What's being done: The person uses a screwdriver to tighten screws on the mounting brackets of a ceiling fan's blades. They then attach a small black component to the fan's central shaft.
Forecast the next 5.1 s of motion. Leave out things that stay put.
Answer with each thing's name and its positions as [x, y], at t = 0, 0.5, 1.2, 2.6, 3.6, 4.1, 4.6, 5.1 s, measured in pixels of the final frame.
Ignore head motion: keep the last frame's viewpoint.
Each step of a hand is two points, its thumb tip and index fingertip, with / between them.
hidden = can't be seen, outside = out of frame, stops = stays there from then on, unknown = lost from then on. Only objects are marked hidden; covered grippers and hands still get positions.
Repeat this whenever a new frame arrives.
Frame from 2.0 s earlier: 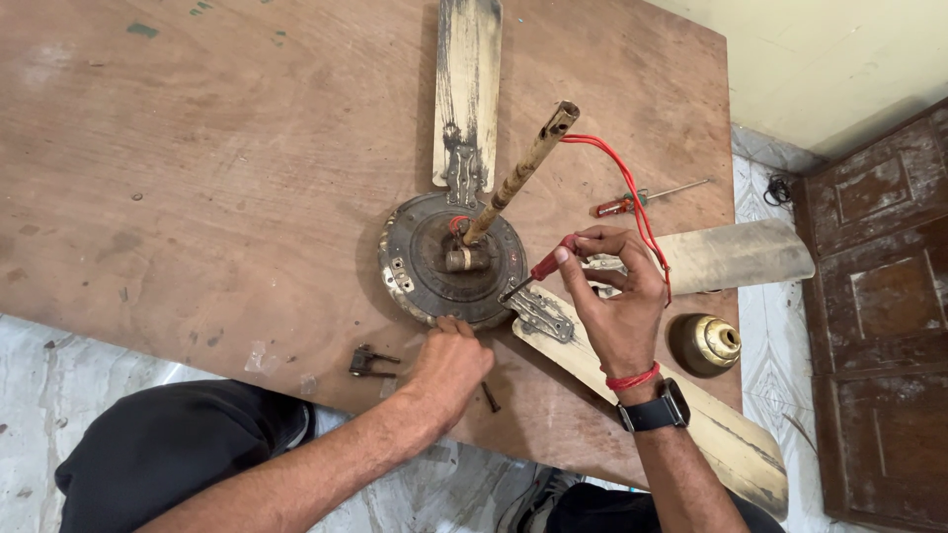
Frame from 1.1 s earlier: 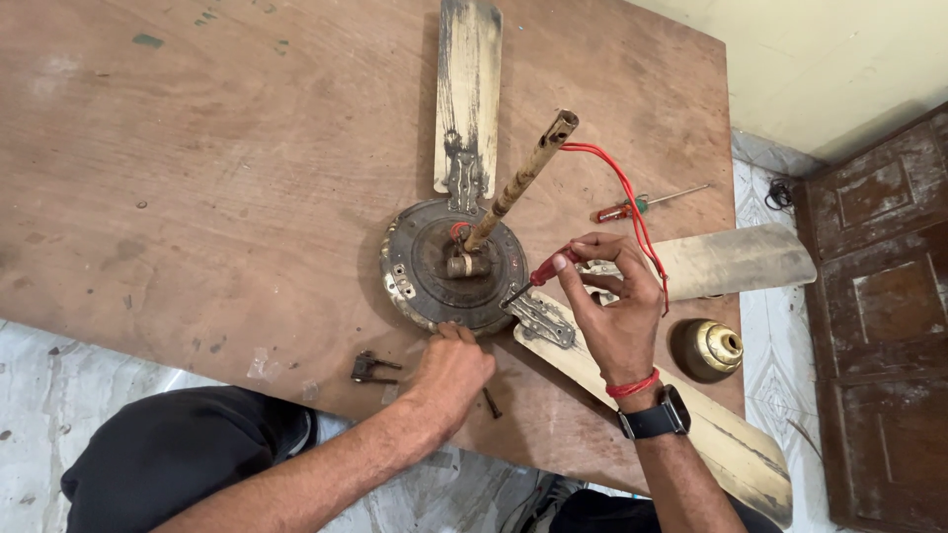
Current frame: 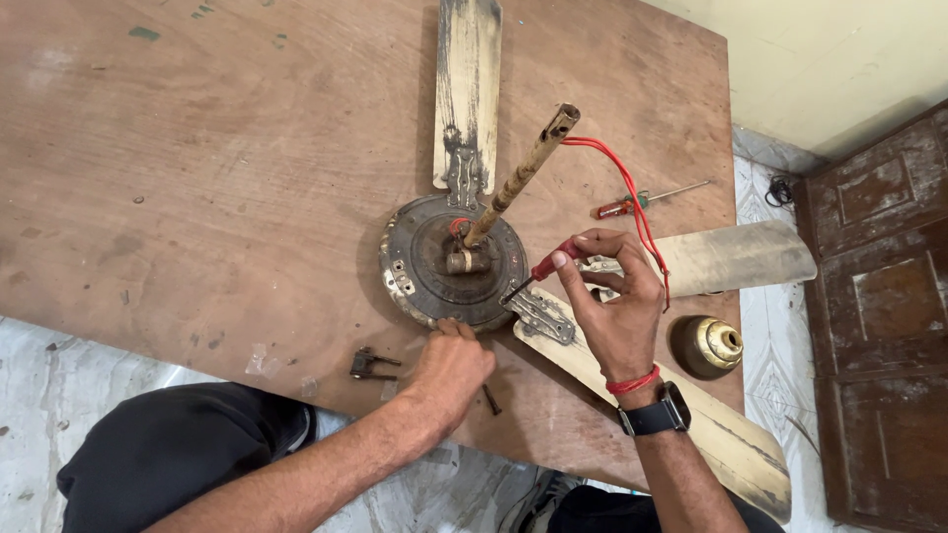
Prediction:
red-handled screwdriver: [544, 268] [543, 269] [545, 267] [544, 267] [546, 271] [585, 293] [596, 377] [570, 428]
ceiling fan motor with downrod and blades: [455, 264] [455, 264] [455, 264] [455, 264] [455, 264] [455, 264] [455, 264] [479, 255]
left hand: [439, 394]/[453, 365] [438, 394]/[454, 364] [441, 391]/[455, 364] [443, 391]/[460, 373] [449, 382]/[464, 370] [468, 366]/[467, 350] [483, 296]/[479, 275] [517, 223]/[516, 175]
right hand: [560, 256]/[576, 245] [559, 256]/[577, 245] [561, 256]/[576, 244] [555, 258]/[572, 224] [562, 259]/[574, 235] [608, 275]/[625, 250] [634, 342]/[614, 329] [611, 364]/[602, 365]

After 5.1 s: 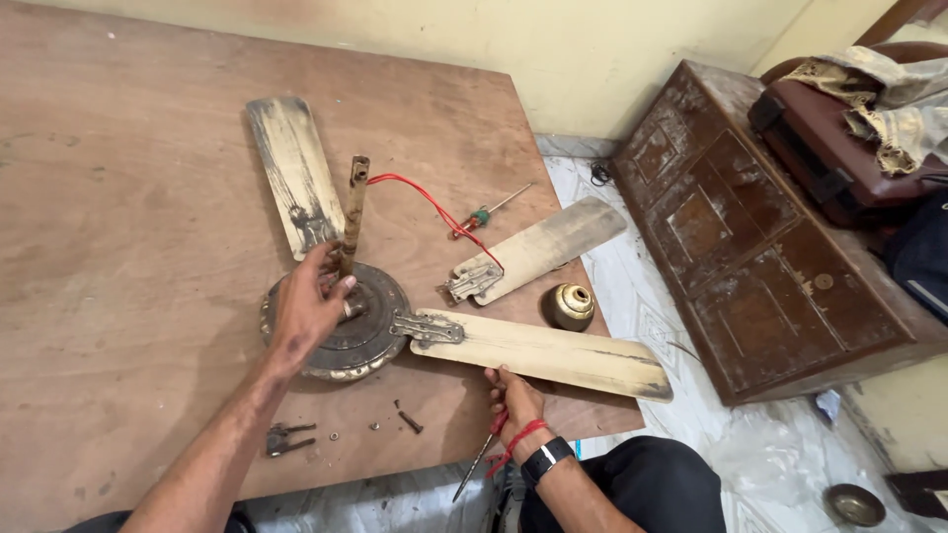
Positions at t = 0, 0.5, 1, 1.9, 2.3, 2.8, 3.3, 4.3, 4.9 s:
red-handled screwdriver: [487, 441] [500, 433] [514, 341] [443, 398] [466, 332] [463, 330] [460, 326] [388, 344] [483, 312]
ceiling fan motor with downrod and blades: [338, 320] [341, 316] [342, 319] [338, 321] [341, 321] [340, 319] [317, 322] [317, 322] [326, 324]
brass canopy cup: [569, 306] [569, 306] [569, 306] [569, 306] [569, 306] [565, 322] [402, 334] [151, 489] [151, 489]
left hand: [353, 280]/[338, 240] [342, 269]/[335, 251] [339, 277]/[341, 261] [331, 378]/[312, 330] [350, 384]/[353, 352] [360, 390]/[369, 363] [418, 440]/[420, 426] [425, 446]/[429, 432] [367, 403]/[374, 365]
right hand: [502, 368]/[496, 373] [513, 355]/[512, 362] [503, 283]/[497, 278] [398, 350]/[397, 346] [437, 338]/[446, 332] [550, 333]/[582, 305] [404, 360]/[412, 300] [357, 361]/[354, 347] [467, 330]/[442, 291]

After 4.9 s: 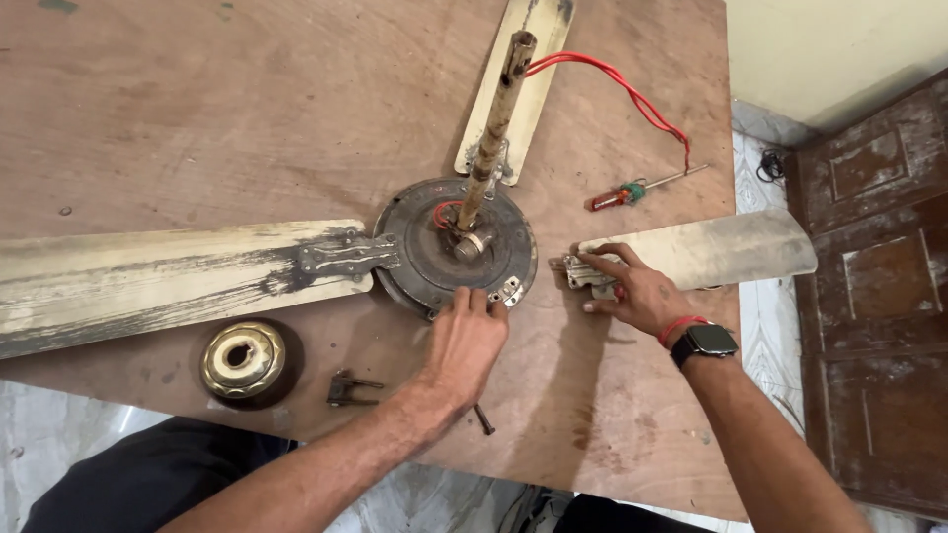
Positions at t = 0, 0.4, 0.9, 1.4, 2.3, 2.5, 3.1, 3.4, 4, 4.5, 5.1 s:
red-handled screwdriver: [622, 296] [649, 317] [576, 338] [585, 390] hidden hidden [614, 411] [627, 399] hidden hidden hidden
cream fan blade with metal bracket: [696, 253] [688, 277] [670, 381] [650, 395] [635, 407] [635, 407] [653, 418] [658, 411] [651, 380] [648, 384] [666, 409]
brass canopy cup: [247, 363] [247, 363] [247, 363] [247, 363] [247, 363] [247, 363] [247, 363] [247, 363] [247, 363] [247, 363] [204, 400]
thin metal ring: hidden hidden [676, 328] [676, 328] [629, 270] [652, 150] [626, 115] stops
left hand: [467, 350]/[485, 312] [472, 344]/[483, 322] [477, 346]/[481, 331] [476, 347]/[480, 330] [475, 341]/[482, 329] [476, 340]/[481, 328] [470, 335]/[473, 327] [462, 338]/[471, 325] [462, 320]/[474, 314] [446, 314]/[440, 305] [256, 417]/[274, 356]
right hand: [593, 309]/[581, 254] [578, 315]/[569, 275] [539, 336]/[553, 299] [518, 363]/[531, 323] [619, 290]/[621, 288] [654, 191]/[672, 176] [521, 423]/[529, 331] [537, 404]/[540, 312] [521, 355]/[540, 275] [507, 343]/[521, 272] [508, 350]/[525, 279]

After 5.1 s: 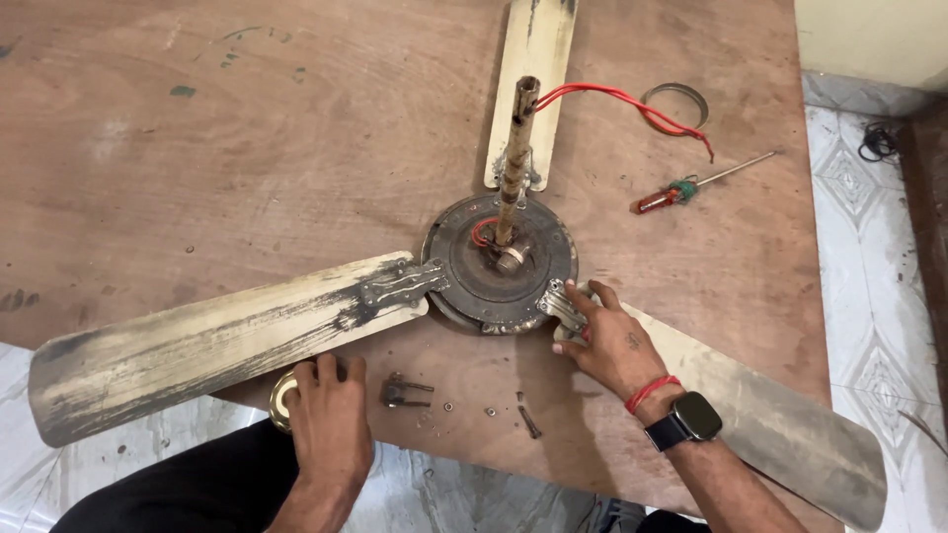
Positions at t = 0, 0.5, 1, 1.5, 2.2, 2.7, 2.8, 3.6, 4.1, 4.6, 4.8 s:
red-handled screwdriver: hidden hidden hidden hidden hidden [618, 349] [623, 350] [637, 344] stops
cream fan blade with metal bracket: [726, 403] [729, 408] [730, 409] [727, 401] [718, 388] [720, 386] [716, 378] [705, 357] stops
brass canopy cup: [299, 400] [304, 398] [301, 402] [348, 280] [276, 180] [287, 188] stops
left hand: [341, 416]/[353, 364] [337, 420]/[350, 375] [341, 427]/[366, 382] [357, 306]/[373, 265] [319, 209]/[338, 177] [515, 356]/[535, 320] [518, 347]/[536, 314] [524, 351]/[532, 339] [524, 354]/[534, 339] [525, 351]/[537, 328] [523, 353]/[538, 323]

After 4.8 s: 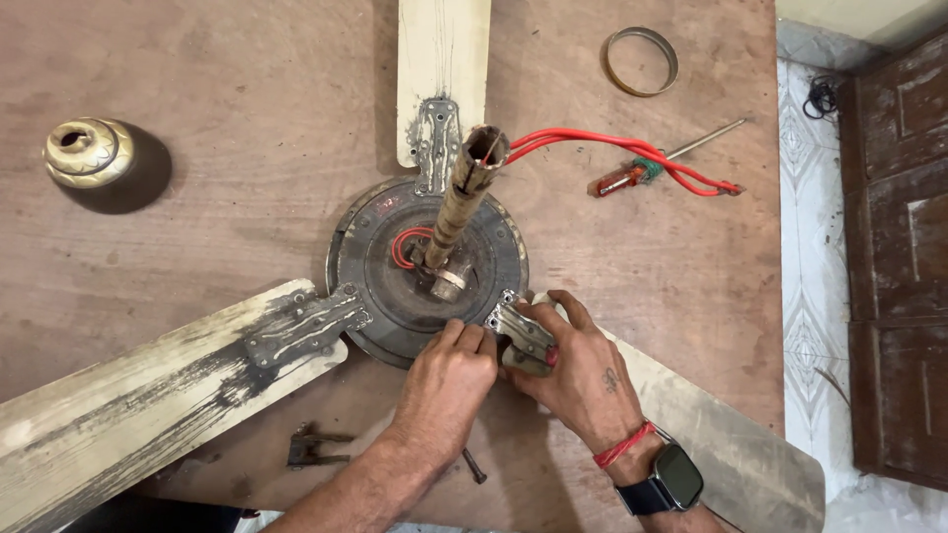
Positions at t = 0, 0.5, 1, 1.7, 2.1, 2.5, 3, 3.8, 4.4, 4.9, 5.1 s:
red-handled screwdriver: [592, 386] [592, 386] [590, 385] [591, 388] [536, 437] [521, 458] [549, 380] [558, 320] [552, 320] stops
left hand: [459, 384]/[478, 347] [456, 381]/[480, 321] [460, 387]/[481, 336] [461, 379]/[488, 318] [465, 366]/[483, 315] [465, 367]/[483, 318] [463, 372]/[483, 326] [462, 377]/[479, 325] [467, 375]/[483, 323] [475, 361]/[485, 322] [474, 358]/[486, 317]
right hand: [513, 376]/[522, 299] [516, 376]/[522, 301] [517, 379]/[520, 300] [513, 377]/[523, 306] [463, 449]/[468, 433] [435, 469]/[452, 467] [510, 399]/[512, 377] [522, 313]/[519, 291] [516, 315]/[514, 296] stops

